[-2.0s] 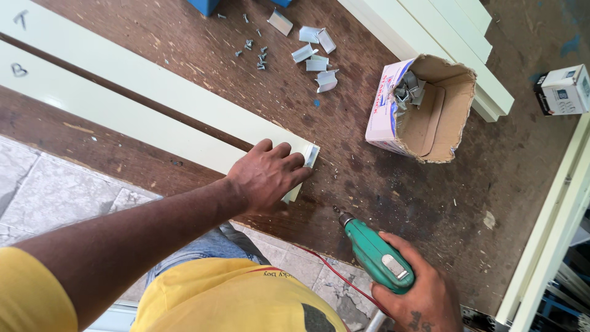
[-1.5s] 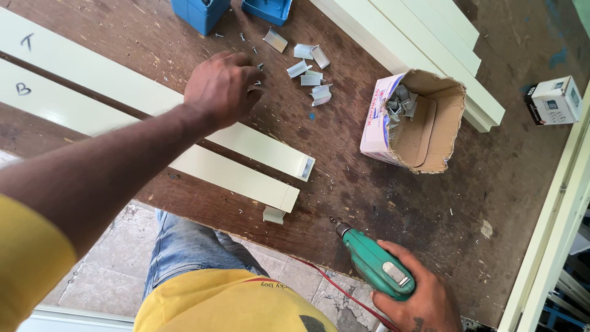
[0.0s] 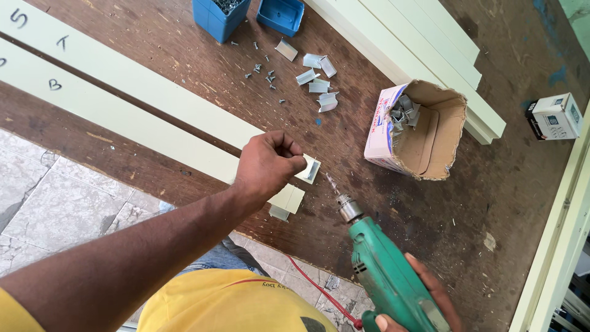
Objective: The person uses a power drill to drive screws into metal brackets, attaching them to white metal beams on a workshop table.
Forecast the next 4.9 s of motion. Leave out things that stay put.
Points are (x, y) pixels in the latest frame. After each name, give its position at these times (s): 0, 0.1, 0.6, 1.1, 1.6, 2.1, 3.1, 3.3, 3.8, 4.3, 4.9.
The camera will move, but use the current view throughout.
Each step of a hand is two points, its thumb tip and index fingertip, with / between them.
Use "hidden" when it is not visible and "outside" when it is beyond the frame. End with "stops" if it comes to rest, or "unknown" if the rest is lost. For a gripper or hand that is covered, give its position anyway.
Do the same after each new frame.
green power drill: (387, 272) (389, 275) (389, 279) (393, 278) (394, 281) (402, 278) (387, 284) (383, 282) (375, 279) (374, 276) (370, 276)
small metal angle bracket: (279, 213) (279, 213) (279, 213) (280, 221) (281, 230) (299, 210) (303, 200) stops
small metal screw: hidden (306, 174) (323, 181) (328, 173) (333, 178) (341, 174) (326, 187) (322, 188) (314, 196) (314, 193) (310, 198)
left hand: (303, 162)/(300, 160) (304, 164)/(306, 160) (318, 173)/(324, 181) (292, 224)/(293, 214) (275, 222)/(276, 214) (296, 203)/(308, 196) (296, 215)/(302, 186) (292, 214)/(301, 186) (284, 217)/(300, 185) (285, 216)/(299, 186) (280, 217)/(299, 186)
right hand: (384, 307)/(410, 260) (387, 311)/(413, 262) (387, 319)/(412, 268) (391, 318)/(417, 266) (397, 318)/(421, 267) (401, 318)/(427, 266) (389, 322)/(414, 271) (384, 321)/(407, 268) (368, 312)/(391, 264) (368, 308)/(392, 262) (365, 308)/(387, 260)

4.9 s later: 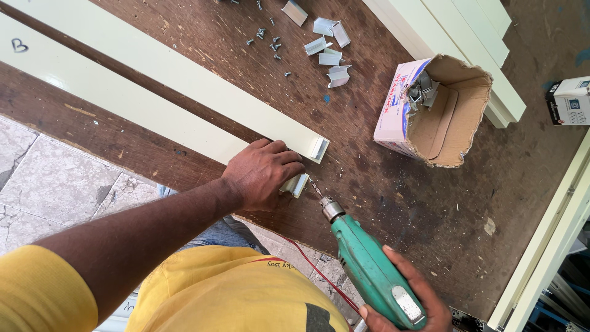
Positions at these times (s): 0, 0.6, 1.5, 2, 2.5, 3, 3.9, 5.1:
green power drill: (371, 267) (360, 257) (349, 248) (343, 246) (368, 271) (363, 268) (346, 281) (382, 266)
left hand: (277, 199)/(299, 166) (277, 201)/(299, 167) (284, 196)/(296, 173) (286, 206)/(294, 179) (285, 196)/(297, 170) (288, 81)/(291, 80) (274, 133)/(280, 127) (306, 146)/(310, 163)
right hand: (364, 300)/(389, 251) (355, 296)/(375, 238) (355, 264)/(350, 219) (346, 278)/(341, 216) (371, 303)/(374, 242) (364, 300)/(370, 242) (349, 313)/(363, 254) (404, 304)/(405, 260)

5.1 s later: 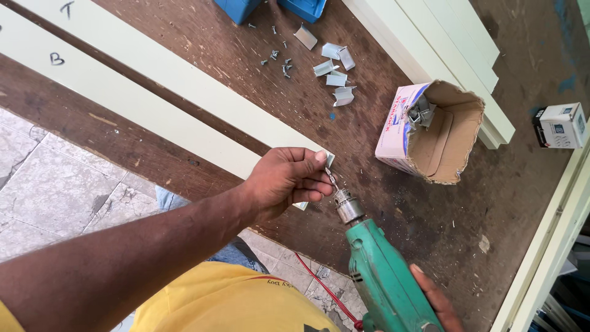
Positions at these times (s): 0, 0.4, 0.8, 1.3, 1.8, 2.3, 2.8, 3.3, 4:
green power drill: (384, 274) (395, 278) (360, 281) (359, 274) (352, 263) (348, 259) (349, 262) (410, 264) (404, 213)
white metal beam marked B: (152, 115) (152, 115) (152, 115) (152, 115) (152, 115) (152, 115) (152, 115) (152, 115) (65, 65)
small metal angle bracket: (301, 205) (301, 205) (301, 205) (301, 205) (301, 205) (301, 205) (301, 205) (301, 205) (309, 188)
small metal screw: (327, 170) (338, 175) (309, 204) (305, 201) (303, 199) (304, 201) hidden hidden hidden
left hand: (321, 154)/(323, 169) (326, 177)/(324, 181) (300, 202)/(310, 175) (298, 205)/(308, 177) (296, 204)/(310, 182) (292, 199)/(305, 184) (291, 207)/(305, 184) (288, 217)/(315, 178) (199, 160)/(238, 88)
right hand: (406, 311)/(406, 269) (420, 313)/(419, 275) (353, 313)/(377, 257) (356, 309)/(371, 249) (354, 300)/(361, 240) (351, 289)/(350, 233) (354, 296)/(353, 232) (410, 292)/(421, 256) (368, 213)/(385, 203)

